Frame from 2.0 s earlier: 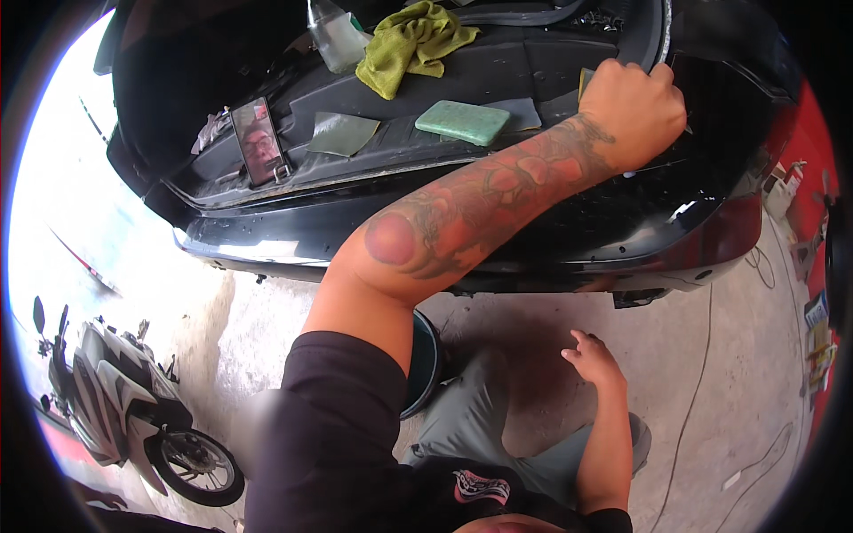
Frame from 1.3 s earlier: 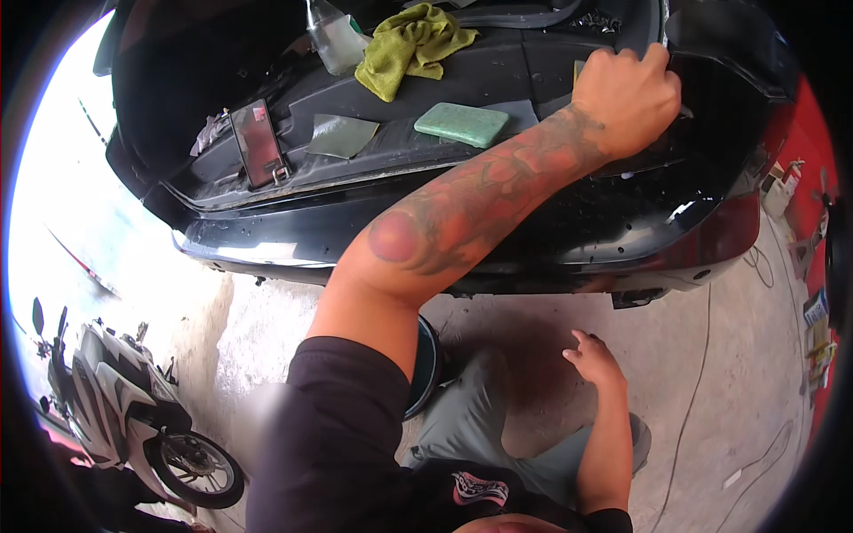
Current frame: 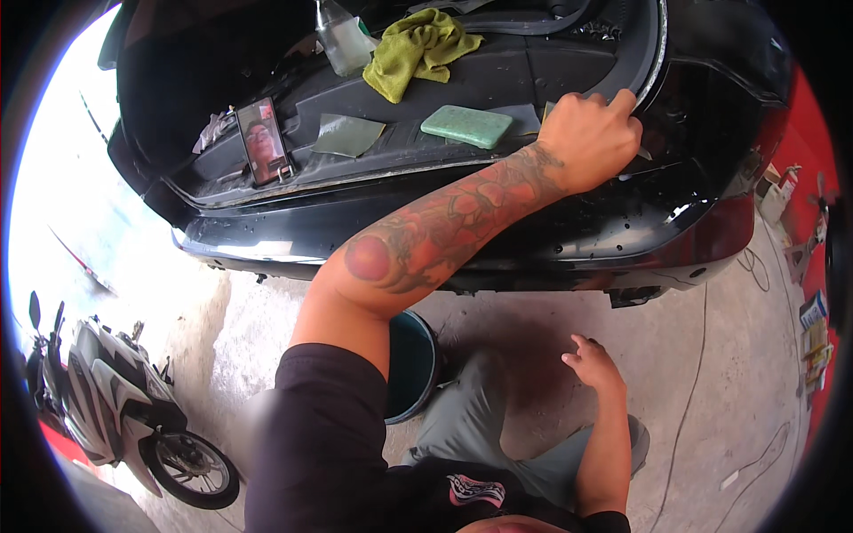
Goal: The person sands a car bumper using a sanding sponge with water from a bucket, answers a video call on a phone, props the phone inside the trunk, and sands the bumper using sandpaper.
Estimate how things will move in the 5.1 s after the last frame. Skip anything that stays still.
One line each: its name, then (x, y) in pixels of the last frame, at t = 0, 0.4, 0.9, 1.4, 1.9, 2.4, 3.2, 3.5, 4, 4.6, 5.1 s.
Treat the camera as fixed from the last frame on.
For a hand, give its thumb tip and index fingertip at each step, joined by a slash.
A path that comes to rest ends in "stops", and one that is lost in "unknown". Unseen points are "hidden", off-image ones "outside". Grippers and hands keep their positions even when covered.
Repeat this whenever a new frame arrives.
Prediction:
folded dark grey sandpaper with yellow backing: (550, 113) (556, 108) (574, 84) (590, 68) (584, 74) (569, 98) (562, 350) (427, 345) hidden hidden hidden
left hand: (613, 137)/(613, 129) (618, 136)/(621, 125) (640, 120)/(641, 95) (658, 98)/(653, 82) (656, 100)/(651, 84) (630, 126)/(633, 109) (552, 349)/(562, 334) (432, 346)/(429, 338) (428, 385)/(426, 376) (388, 332)/(394, 328) (475, 300)/(481, 296)

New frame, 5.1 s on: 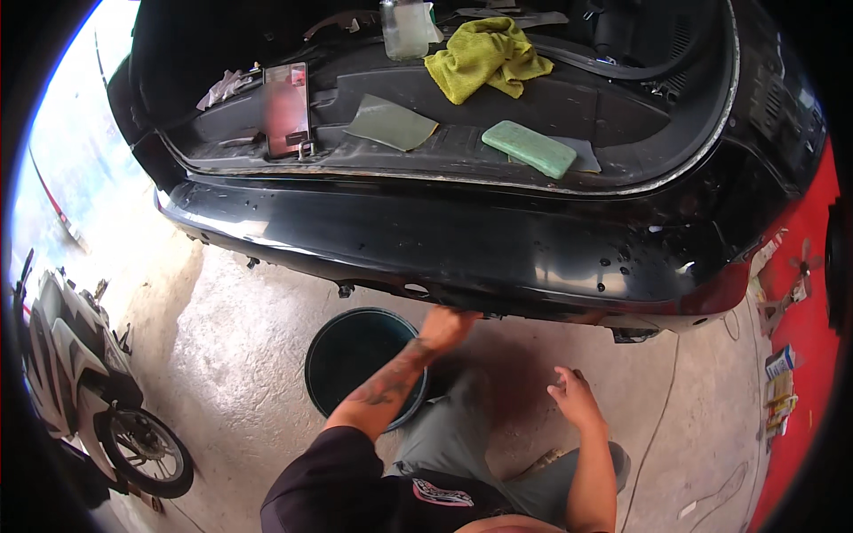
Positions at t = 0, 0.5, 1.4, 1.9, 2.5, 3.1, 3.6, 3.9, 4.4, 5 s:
folded dark grey sandpaper with yellow backing: hidden (560, 363) (699, 228) (680, 212) (676, 227) (702, 214) (716, 179) (705, 188) (702, 174) (694, 178)
left hand: (473, 316)/(480, 312) (559, 353)/(555, 344) (449, 330)/(443, 323) (447, 329)/(441, 325) (455, 329)/(449, 327) (452, 330)/(445, 327) stops
right hand: (550, 388)/(558, 368) (547, 374)/(571, 358) (694, 254)/(703, 212) (685, 241)/(677, 204) (696, 236)/(679, 201) (720, 233)/(700, 182) (721, 189)/(713, 156) (704, 193)/(715, 177) (696, 182)/(711, 175) (686, 185)/(700, 182)

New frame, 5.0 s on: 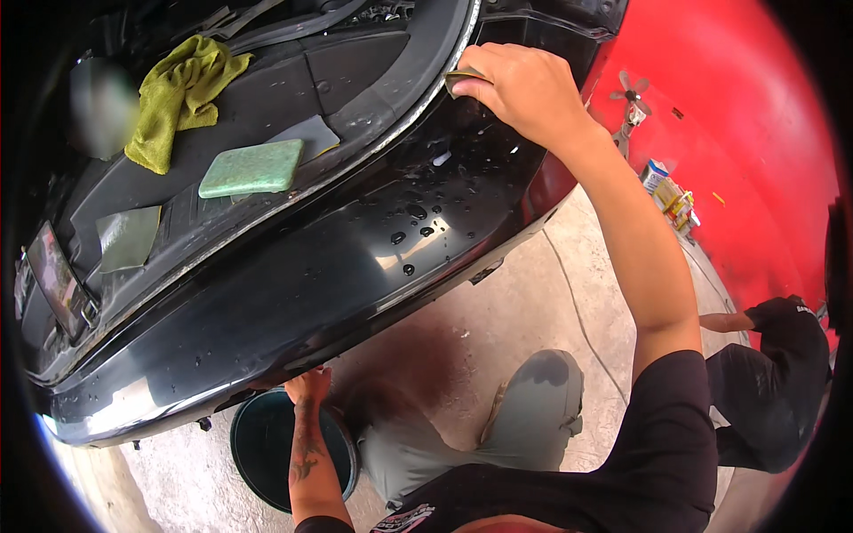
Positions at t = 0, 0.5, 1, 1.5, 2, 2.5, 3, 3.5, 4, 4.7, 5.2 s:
folded dark grey sandpaper with yellow backing: (464, 80) (449, 117) (455, 104) (422, 127) (456, 86) (438, 118) (467, 91) (465, 131) (477, 106) (459, 141) (471, 128)
left hand: (326, 365)/(318, 365) (327, 364)/(319, 364) (323, 364)/(314, 362) (325, 366)/(316, 364) (329, 368)/(319, 366) (328, 367)/(319, 365) (328, 365)/(318, 361) (330, 361)/(320, 346) stops
right hand: (457, 92)/(472, 80) (451, 110)/(463, 97) (448, 113)/(464, 99) (425, 129)/(440, 112) (444, 98)/(463, 84) (441, 114)/(457, 96) (463, 100)/(482, 87) (465, 126)/(475, 109) (471, 108)/(484, 96) (466, 126)/(469, 117) (473, 122)/(476, 112)

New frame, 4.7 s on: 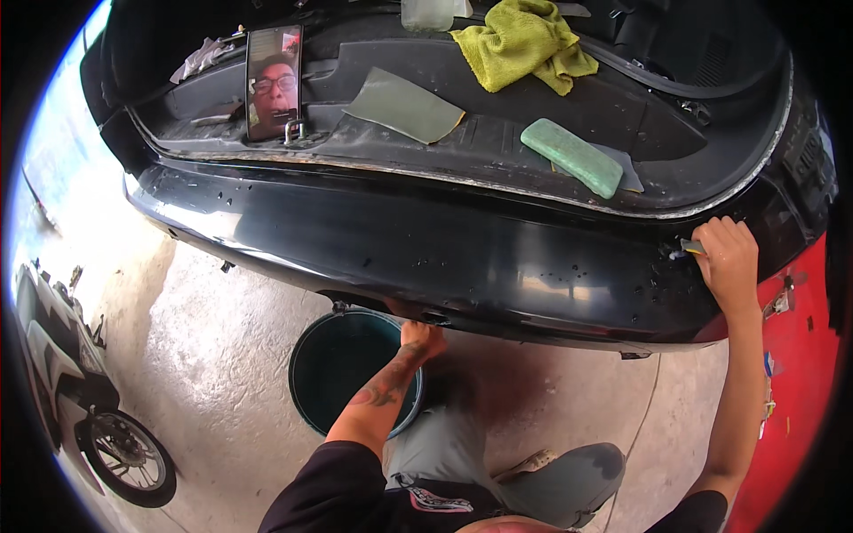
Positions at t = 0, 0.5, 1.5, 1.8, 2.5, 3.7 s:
folded dark grey sandpaper with yellow backing: (693, 247) (705, 243) (711, 217) (706, 221) (708, 226) (722, 211)
left hand: (438, 333)/(440, 312) (439, 335)/(441, 311) (432, 333)/(426, 325) stops
right hand: (702, 238)/(711, 235) (707, 239)/(716, 235) (705, 218)/(719, 211) (703, 226)/(716, 224) (697, 226)/(711, 226) (712, 214)/(725, 211)

